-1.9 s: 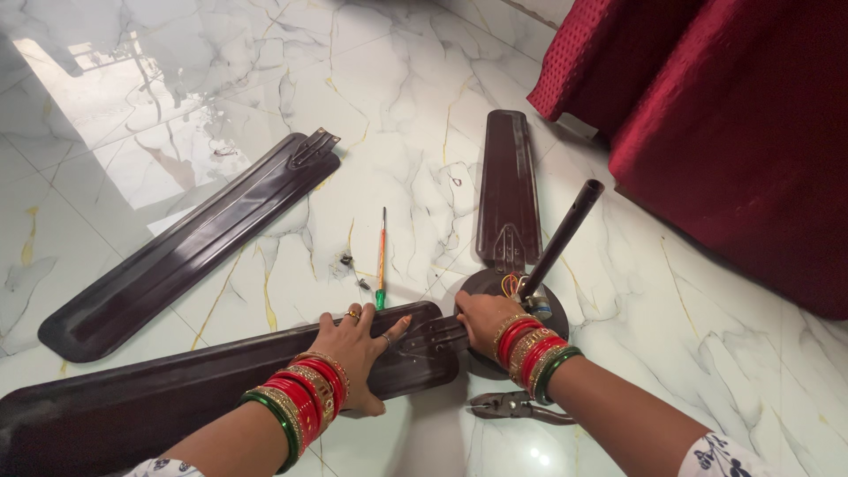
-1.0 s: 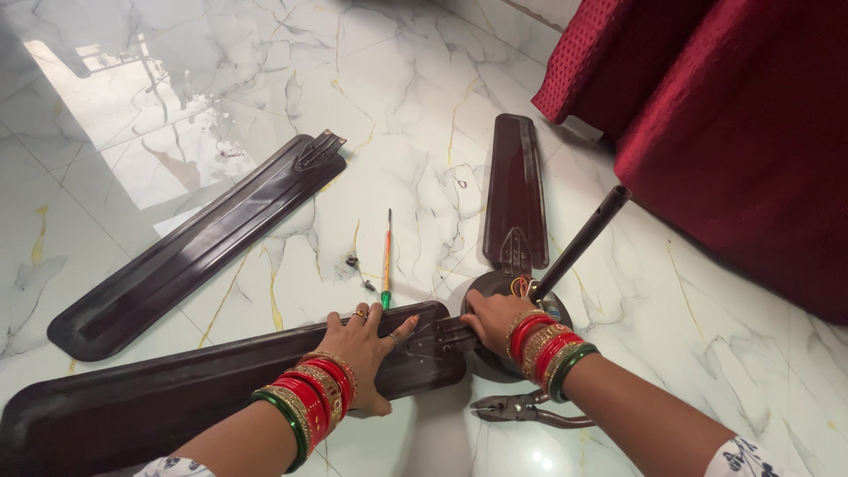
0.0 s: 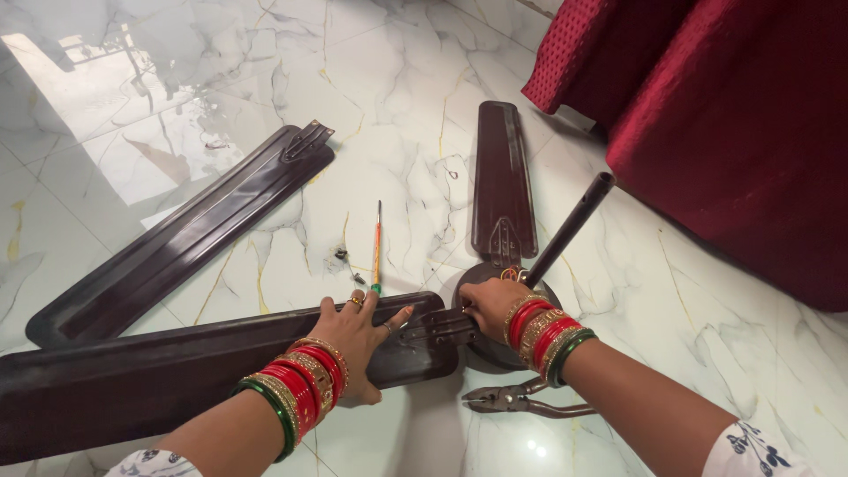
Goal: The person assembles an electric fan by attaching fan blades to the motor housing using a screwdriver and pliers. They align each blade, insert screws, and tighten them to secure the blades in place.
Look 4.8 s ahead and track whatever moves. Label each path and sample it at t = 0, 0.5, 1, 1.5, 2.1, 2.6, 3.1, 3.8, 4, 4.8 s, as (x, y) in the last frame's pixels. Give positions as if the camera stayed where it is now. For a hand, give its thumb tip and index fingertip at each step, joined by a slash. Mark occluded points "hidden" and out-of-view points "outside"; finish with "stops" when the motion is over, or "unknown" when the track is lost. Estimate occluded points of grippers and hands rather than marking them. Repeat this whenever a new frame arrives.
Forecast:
dark brown fan blade: (219, 372) (216, 362) (212, 363) (216, 380) (215, 384) (218, 384) (215, 380) (203, 337) (202, 336) (208, 357)
left hand: (370, 403)/(403, 310) (368, 405)/(404, 308) (366, 404)/(405, 308) (374, 406)/(404, 313) (375, 408)/(404, 312) (375, 408)/(401, 311) (372, 397)/(398, 301) (359, 386)/(397, 292) (356, 385)/(400, 293) (359, 391)/(399, 299)
right hand: (467, 313)/(470, 307) (465, 314)/(472, 312) (462, 315)/(471, 309) (467, 311)/(465, 302) (477, 308)/(480, 301) (490, 333)/(490, 326) (481, 331)/(481, 327) stops

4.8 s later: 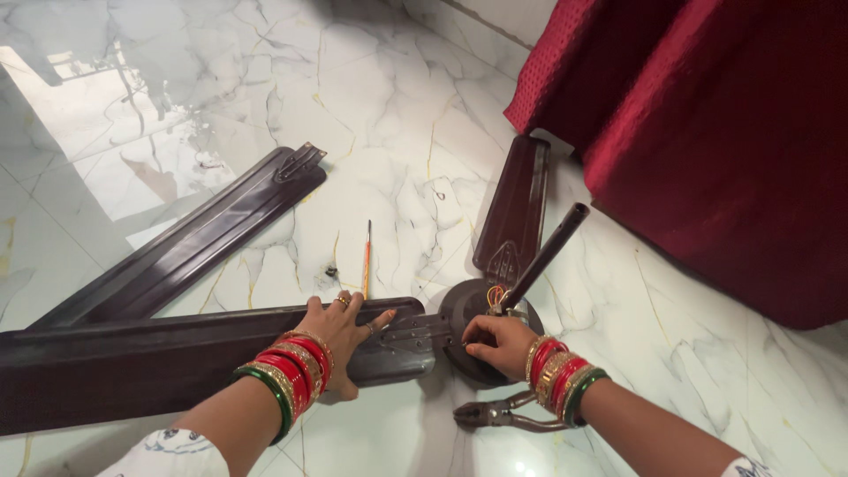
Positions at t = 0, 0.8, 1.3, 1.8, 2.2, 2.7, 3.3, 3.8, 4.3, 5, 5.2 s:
dark brown fan blade: (199, 367) (203, 381) (206, 385) (214, 400) (214, 406) (212, 403) (209, 402) (211, 400) stops
left hand: (346, 401)/(387, 310) (353, 412)/(387, 318) (360, 416)/(391, 323) (366, 416)/(393, 322) (374, 415)/(394, 320) (366, 411)/(393, 318) stops
right hand: (466, 348)/(466, 343) (448, 312)/(451, 307) (451, 308)/(453, 303) (451, 305)/(453, 300) (450, 303)/(452, 297) (471, 321)/(470, 312) (456, 319)/(455, 315) (456, 319)/(457, 318) (468, 324)/(457, 313) (442, 315)/(459, 312) (458, 329)/(457, 314)

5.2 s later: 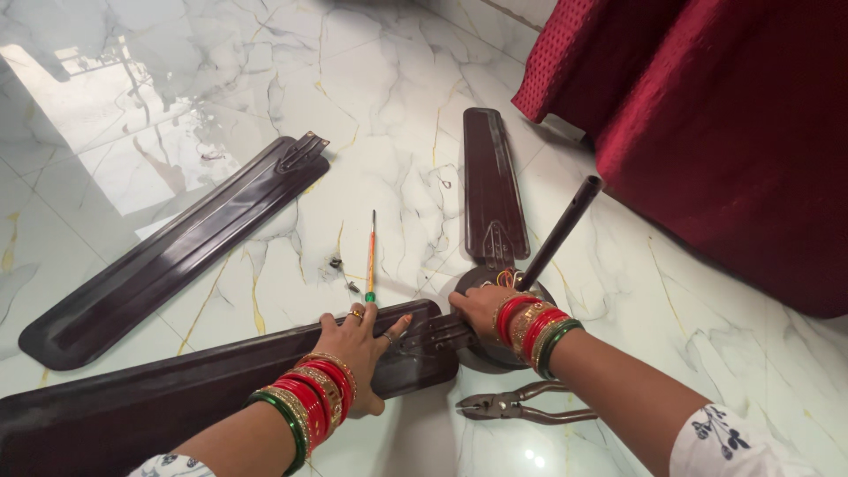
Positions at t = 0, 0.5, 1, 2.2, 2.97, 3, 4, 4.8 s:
dark brown fan blade: (219, 395) (218, 395) (223, 390) (222, 399) (233, 406) (233, 405) (219, 395) (231, 393)
orange and green screwdriver: (371, 261) (371, 261) (371, 261) (371, 261) (365, 260) (366, 259) (499, 272) (514, 276)
left hand: (369, 408)/(400, 316) (372, 407)/(399, 316) (374, 412)/(400, 319) (375, 412)/(400, 315) (373, 394)/(408, 327) (372, 387)/(410, 326) (374, 411)/(399, 314) (373, 413)/(396, 317)
right hand: (464, 323)/(463, 307) (448, 310)/(478, 323) (533, 328)/(545, 324) (456, 306)/(459, 292) (374, 301)/(394, 292) (375, 300)/(394, 292) (522, 276)/(525, 265) (535, 279)/(517, 240)

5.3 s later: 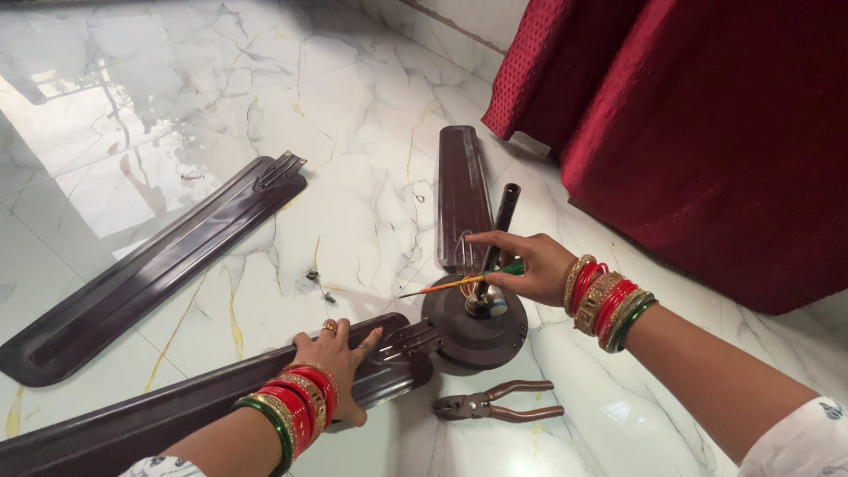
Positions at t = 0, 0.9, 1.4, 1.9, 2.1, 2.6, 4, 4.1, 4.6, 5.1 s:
dark brown fan blade: (208, 417) (198, 414) (186, 417) (185, 417) (185, 417) (184, 416) (194, 414) stops
orange and green screwdriver: (468, 281) (431, 266) (410, 283) (409, 282) (408, 281) (411, 280) (485, 286) stops
right hand: (486, 283)/(466, 235) (472, 308)/(439, 307) (431, 319)/(423, 310) (432, 321)/(430, 317) (428, 322)/(431, 317) (419, 321)/(435, 316) (502, 283)/(505, 272) stops

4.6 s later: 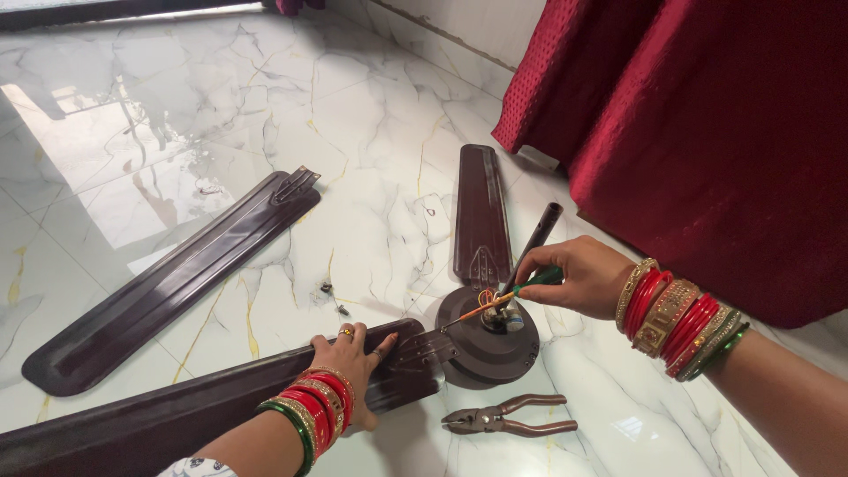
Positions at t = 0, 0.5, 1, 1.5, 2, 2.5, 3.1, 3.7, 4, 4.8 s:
orange and green screwdriver: (502, 299) (501, 297) (500, 297) (501, 296) (502, 298) (506, 295) (508, 291) (500, 295) (480, 294) (461, 289)
right hand: (522, 297)/(515, 282) (521, 295)/(516, 281) (523, 295)/(516, 281) (522, 295)/(514, 281) (524, 295)/(517, 281) (530, 292)/(521, 279) (533, 290)/(522, 275) (525, 289)/(518, 278) (510, 280)/(497, 275) (470, 281)/(474, 273)

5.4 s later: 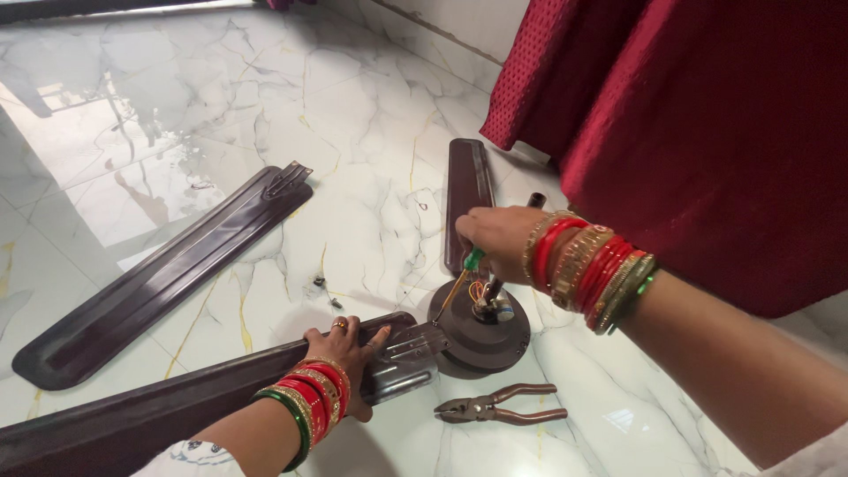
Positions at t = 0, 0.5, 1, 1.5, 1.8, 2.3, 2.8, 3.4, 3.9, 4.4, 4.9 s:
right hand: (477, 269)/(475, 247) (462, 273)/(450, 241) (443, 240)/(484, 235) (494, 259)/(484, 251) (455, 239)/(479, 230) (465, 246)/(487, 238) (477, 253)/(473, 238) (470, 233)/(478, 220) (459, 233)/(499, 233) (470, 256)/(465, 230) (454, 253)/(469, 214)

